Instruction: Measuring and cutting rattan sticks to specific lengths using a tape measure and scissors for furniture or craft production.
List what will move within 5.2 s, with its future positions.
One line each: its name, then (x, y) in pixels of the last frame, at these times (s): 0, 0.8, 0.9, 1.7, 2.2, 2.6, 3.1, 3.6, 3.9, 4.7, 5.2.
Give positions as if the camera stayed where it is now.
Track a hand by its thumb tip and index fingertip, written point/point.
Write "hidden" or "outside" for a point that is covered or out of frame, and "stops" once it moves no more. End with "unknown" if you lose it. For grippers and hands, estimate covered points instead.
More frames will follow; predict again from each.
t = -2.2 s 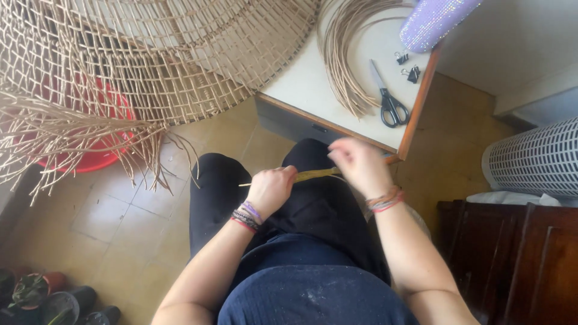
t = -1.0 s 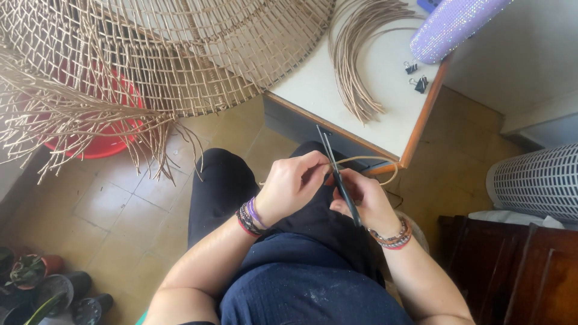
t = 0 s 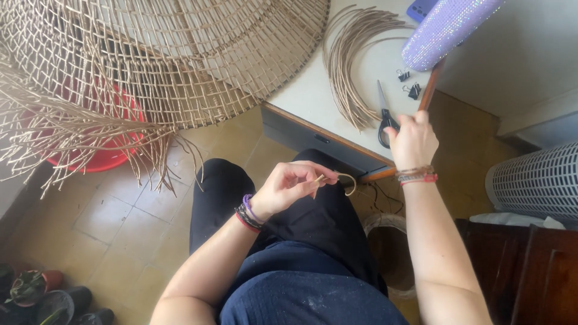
black-handled scissors: (386, 116) (386, 116) (386, 116) (386, 116) (386, 116) (394, 100) (367, 203) (339, 204) (387, 147) (381, 120) (381, 120)
bunch of cut rattan sticks: (313, 182) (303, 166) (304, 167) (288, 199) (339, 178) (322, 178) (313, 180) (318, 208) (309, 190) (299, 164) (310, 159)
long rattan strand: (353, 181) (308, 190) (311, 190) (334, 201) (373, 161) (393, 151) (411, 158) (390, 168) (364, 176) (342, 162) (315, 175)
left hand: (320, 184)/(315, 198) (314, 158)/(314, 153) (316, 157)/(315, 152) (221, 125)/(165, 109) (338, 183)/(334, 196) (324, 180)/(321, 195) (317, 182)/(318, 198) (314, 212)/(307, 229) (315, 189)/(317, 206) (301, 152)/(318, 159) (310, 157)/(326, 161)
right hand: (387, 131)/(399, 121) (308, 179)/(296, 184) (310, 179)/(298, 185) (365, 199)/(359, 207) (379, 145)/(378, 137) (392, 124)/(406, 114) (371, 240)/(354, 215) (338, 235)/(329, 224) (366, 175)/(380, 159) (350, 165)/(337, 190) (324, 168)/(317, 192)

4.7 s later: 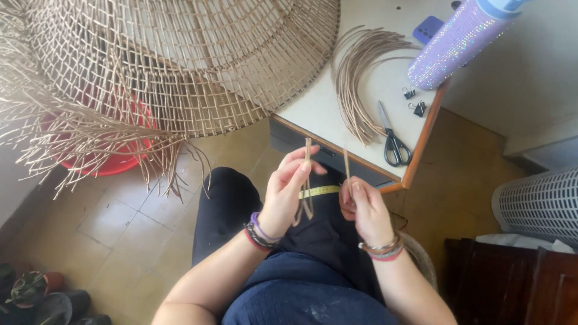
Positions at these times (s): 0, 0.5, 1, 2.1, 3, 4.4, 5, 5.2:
black-handled scissors: (390, 136) (390, 136) (390, 136) (389, 133) (346, 195) (390, 134) stops
bunch of cut rattan sticks: (306, 176) (317, 172) (272, 150) (289, 197) (306, 198) (306, 164) (318, 168) (310, 167)
long rattan strand: (348, 176) (321, 187) (302, 176) (386, 175) (376, 184) (323, 173) (321, 182) (316, 185)
left hand: (309, 165)/(325, 172) (317, 170)/(332, 174) (232, 119)/(248, 125) (332, 181)/(334, 191) (321, 191)/(318, 210) (308, 160)/(321, 163) (320, 167)/(329, 169) (303, 146)/(317, 153)
right hand: (355, 179)/(342, 203) (330, 181)/(322, 205) (328, 194)/(321, 206) (391, 154)/(405, 149) (342, 227)/(340, 205) (322, 179)/(318, 186) (318, 176)/(313, 184) (320, 185)/(312, 204)

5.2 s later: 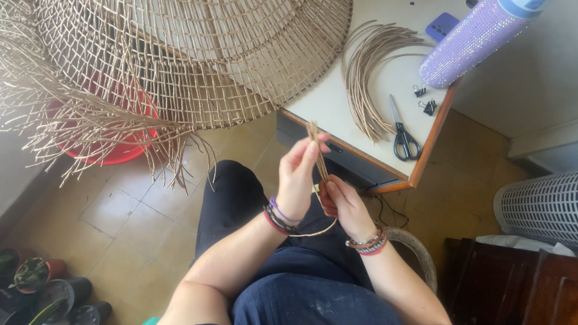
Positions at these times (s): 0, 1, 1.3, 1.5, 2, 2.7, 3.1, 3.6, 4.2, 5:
black-handled scissors: (400, 131) (400, 131) (399, 130) (400, 128) (385, 198) (364, 194) (366, 185) (397, 175) (405, 129) (405, 129)
bunch of cut rattan sticks: (320, 162) (325, 200) (333, 180) (327, 176) (313, 177) (333, 203) (339, 196) (338, 193) (327, 174) (328, 162)
long rattan strand: (325, 181) (436, 198) (392, 164) (393, 158) (399, 162) (398, 182) (380, 182) (381, 187) (387, 219) (331, 178)
left hand: (315, 141)/(328, 148) (360, 198)/(356, 192) (339, 179)/(337, 191) (334, 175)/(333, 187) (321, 171)/(324, 186) (338, 206)/(335, 221) (345, 199)/(344, 212) (339, 197)/(337, 210) (330, 177)/(331, 193) (329, 162)/(338, 167)
right hand: (329, 181)/(320, 199) (358, 193)/(357, 196) (399, 154)/(413, 144) (399, 147)/(415, 144) (383, 230)/(369, 212) (360, 219)/(349, 214) (364, 210)/(358, 209) (382, 189)/(378, 176) (360, 169)/(346, 161) (324, 179)/(324, 175)

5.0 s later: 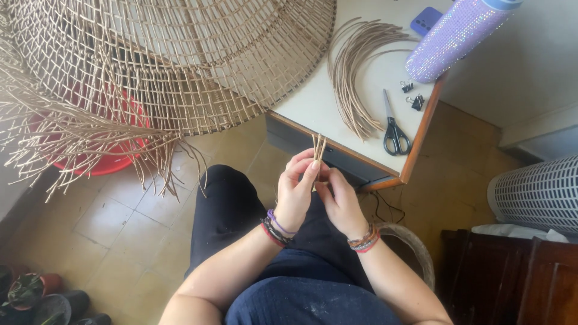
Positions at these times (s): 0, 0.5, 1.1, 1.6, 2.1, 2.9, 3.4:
black-handled scissors: (392, 125) (392, 125) (392, 125) (389, 121) (382, 213) (364, 236) (398, 148)
bunch of cut rattan sticks: (316, 162) (265, 150) (302, 207) (325, 176) (312, 181) (337, 243) (314, 238)
long rattan strand: (321, 179) (310, 185) (384, 233) (390, 176) (374, 172) (382, 218) (357, 228)
left hand: (318, 163)/(327, 167) (218, 120)/(228, 116) (354, 220)/(356, 176) (333, 175)/(332, 189) (317, 177)/(317, 194) (341, 245)/(332, 257) (313, 245)/(316, 257)
right hand: (314, 180)/(314, 175) (331, 201)/(329, 213) (350, 209)/(355, 217) (390, 142)/(402, 138) (380, 241)/(375, 216) (357, 256)/(351, 235) (388, 172)/(388, 153)

